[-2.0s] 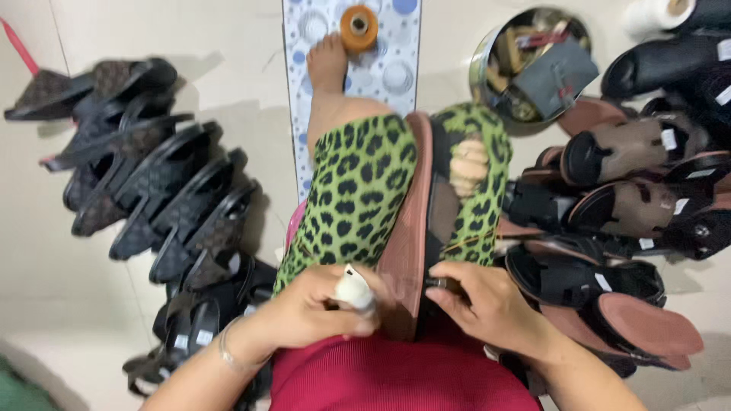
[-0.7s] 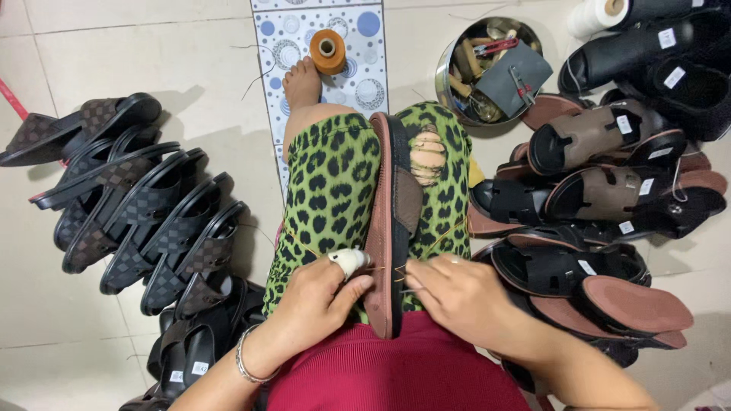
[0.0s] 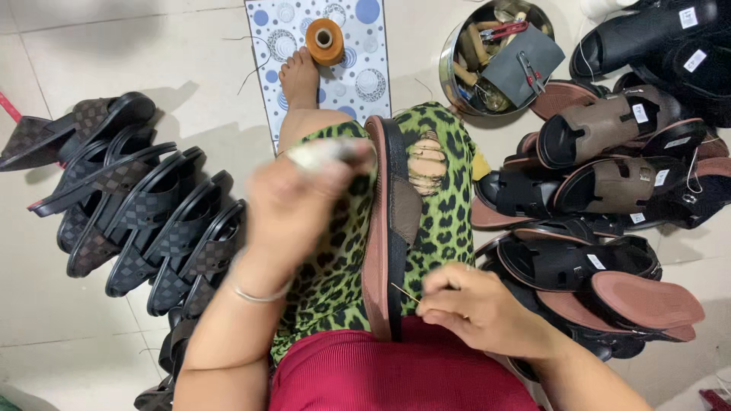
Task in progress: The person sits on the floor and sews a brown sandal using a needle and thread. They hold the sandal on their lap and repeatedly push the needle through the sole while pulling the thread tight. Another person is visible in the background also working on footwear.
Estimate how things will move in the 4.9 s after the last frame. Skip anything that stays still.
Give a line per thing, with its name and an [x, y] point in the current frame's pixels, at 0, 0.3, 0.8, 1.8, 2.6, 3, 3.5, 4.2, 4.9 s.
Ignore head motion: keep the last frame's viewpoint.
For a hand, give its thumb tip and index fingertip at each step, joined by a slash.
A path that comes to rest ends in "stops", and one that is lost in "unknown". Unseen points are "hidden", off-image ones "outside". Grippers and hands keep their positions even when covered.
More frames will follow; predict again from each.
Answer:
stitching awl needle: [419, 281] [424, 276] [433, 269] [488, 268] hidden hidden hidden [404, 263] [465, 271]
orange sewing thread: [404, 292] [365, 270] [388, 277] [418, 266] [483, 259] [402, 279] [381, 270] [371, 271] [410, 269]
left hand: [335, 163]/[359, 151] [214, 156]/[243, 185] [384, 304]/[380, 223] [350, 260]/[341, 228] [339, 326]/[319, 337] [301, 130]/[323, 112] [214, 193]/[200, 165] [369, 288]/[354, 263] [420, 318]/[371, 229]
right hand: [428, 312]/[421, 312] [479, 211]/[474, 240] [435, 283]/[409, 265] [483, 282]/[461, 256] [715, 185]/[712, 188] [432, 302]/[427, 306] [498, 242]/[488, 211] [403, 267]/[405, 256] [443, 280]/[442, 294]

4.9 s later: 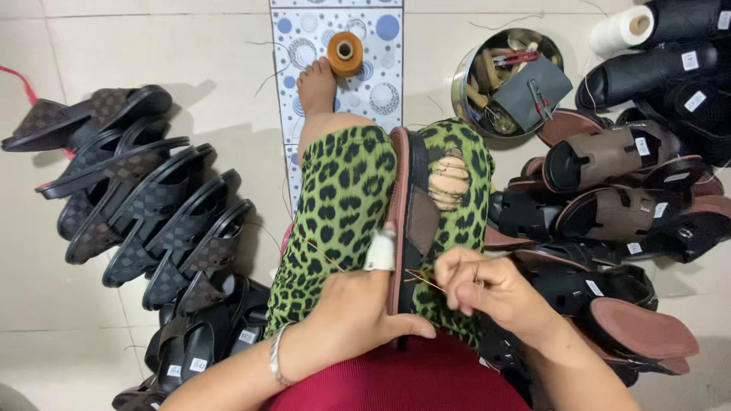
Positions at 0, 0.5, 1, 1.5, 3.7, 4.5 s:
brown sandal with pink and black sole: [411, 228] [408, 242] [397, 241] stops
orange sewing thread: [423, 277] [430, 278] [412, 288] [388, 269] [427, 259] [416, 250]
left hand: [427, 329]/[383, 237] [421, 323]/[392, 259] [401, 235]/[395, 238] [245, 139]/[243, 151] [362, 258]/[360, 246] [275, 104]/[305, 122]
right hand: [456, 290]/[452, 304] [486, 275]/[477, 284] [440, 309]/[440, 310] [517, 224]/[513, 212] [517, 211]/[514, 217] [482, 231]/[462, 282]

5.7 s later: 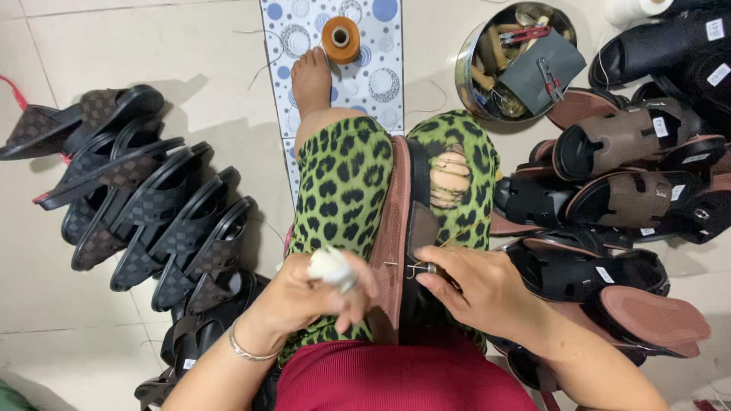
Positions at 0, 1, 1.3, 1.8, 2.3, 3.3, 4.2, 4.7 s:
brown sandal with pink and black sole: [408, 237] [409, 241] [409, 241] [409, 241] [409, 241] [412, 241] [416, 263] [423, 251]
stitching awl needle: [425, 268] hidden hidden hidden hidden [430, 255] [475, 276] hidden
orange sewing thread: [409, 272] [373, 261] [421, 269] [457, 281] [397, 252] hidden [423, 263] [374, 238]
left hand: [356, 299]/[367, 292] [385, 367]/[390, 360] [365, 302]/[339, 322] [339, 103]/[368, 97] [271, 178]/[266, 139] [374, 281]/[386, 264] [394, 259]/[381, 241] outside
right hand: [423, 281]/[422, 257] [409, 296]/[392, 290] [708, 158]/[704, 154] [463, 309]/[446, 314] [511, 247]/[511, 205] [428, 266]/[429, 238] [448, 275]/[445, 280] [441, 257]/[433, 264]

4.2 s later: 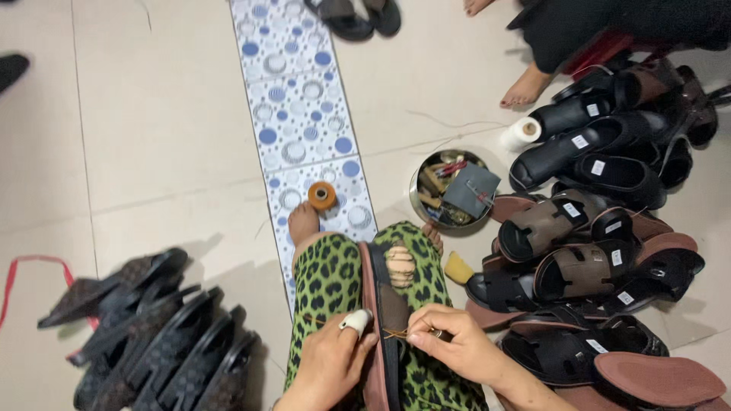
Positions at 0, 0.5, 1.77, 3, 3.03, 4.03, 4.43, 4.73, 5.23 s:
stitching awl needle: [434, 332] hidden hidden [400, 343] [397, 343] hidden hidden hidden [420, 324]
orange sewing thread: [395, 333] [353, 320] [344, 326] hidden hidden [393, 334] [368, 326] [381, 334] [370, 333]
left hand: [374, 337]/[361, 324] [14, 288]/[80, 295] [427, 371]/[412, 371] unknown
right hand: [411, 334]/[414, 343] [408, 325]/[404, 334] [406, 311]/[402, 323] [381, 341]/[367, 335] [378, 341]/[367, 335] [426, 356]/[413, 360] [464, 280]/[469, 269] [426, 338]/[402, 311] [427, 337]/[395, 319]

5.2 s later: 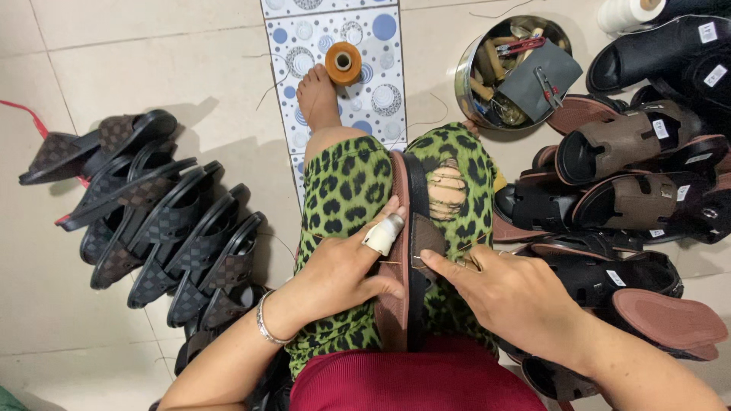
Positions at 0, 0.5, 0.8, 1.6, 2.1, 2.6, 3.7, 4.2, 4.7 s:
brown sandal with pink and black sole: [409, 251] [410, 261] [420, 240] [421, 251] [421, 251] [421, 251] [414, 249] [408, 257] [419, 243]
stitching awl needle: [457, 264] [437, 258] [451, 261] [485, 263] [499, 275] [512, 285] [466, 255] [415, 245] [455, 256]
orange sewing thread: [394, 264] [364, 254] [347, 249] [386, 252] [392, 262] [436, 273] [412, 259] [377, 248] [343, 237]
left hand: [405, 292]/[401, 211] [386, 292]/[383, 290] [401, 274]/[412, 275] [448, 315]/[434, 328] [393, 330]/[407, 307] [402, 280]/[394, 295] [406, 290]/[404, 199] [411, 292]/[394, 210] [403, 272]/[417, 255]
right hand: [461, 278]/[428, 255] [435, 269]/[429, 238] [464, 271]/[445, 239] [458, 267]/[453, 276] [434, 271]/[433, 273] [492, 267]/[489, 269] [462, 271]/[434, 247] [423, 255]/[420, 230] [466, 269]/[446, 236]

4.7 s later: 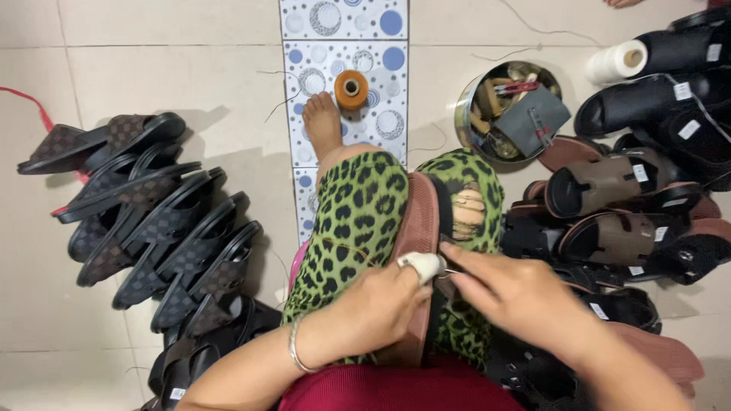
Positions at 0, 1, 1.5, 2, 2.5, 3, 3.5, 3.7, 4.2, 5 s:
stitching awl needle: [455, 272] [474, 278] [484, 303] [502, 295] [517, 287] [524, 349] [584, 235] [495, 275] [469, 266] [467, 261]
orange sewing thread: [348, 247] [392, 263] [422, 287] [401, 259] [448, 262] [452, 297] [431, 260] [425, 267] [405, 261] [365, 241]
left hand: [404, 284]/[418, 269] [466, 364]/[428, 358] [407, 350]/[383, 336] [394, 309]/[380, 307] [380, 289]/[390, 273] [421, 231]/[404, 238] [251, 124]/[256, 126] [393, 274]/[385, 196] [413, 298]/[416, 217] [422, 265]/[420, 254]
right hand: [464, 286]/[448, 252] [449, 283]/[439, 285] [453, 312]/[447, 277] [442, 262]/[431, 261] [497, 268]/[494, 246] [489, 336]/[474, 333] [550, 231]/[547, 214] [481, 288]/[469, 255] [466, 284]/[436, 256] [488, 273]/[469, 239]

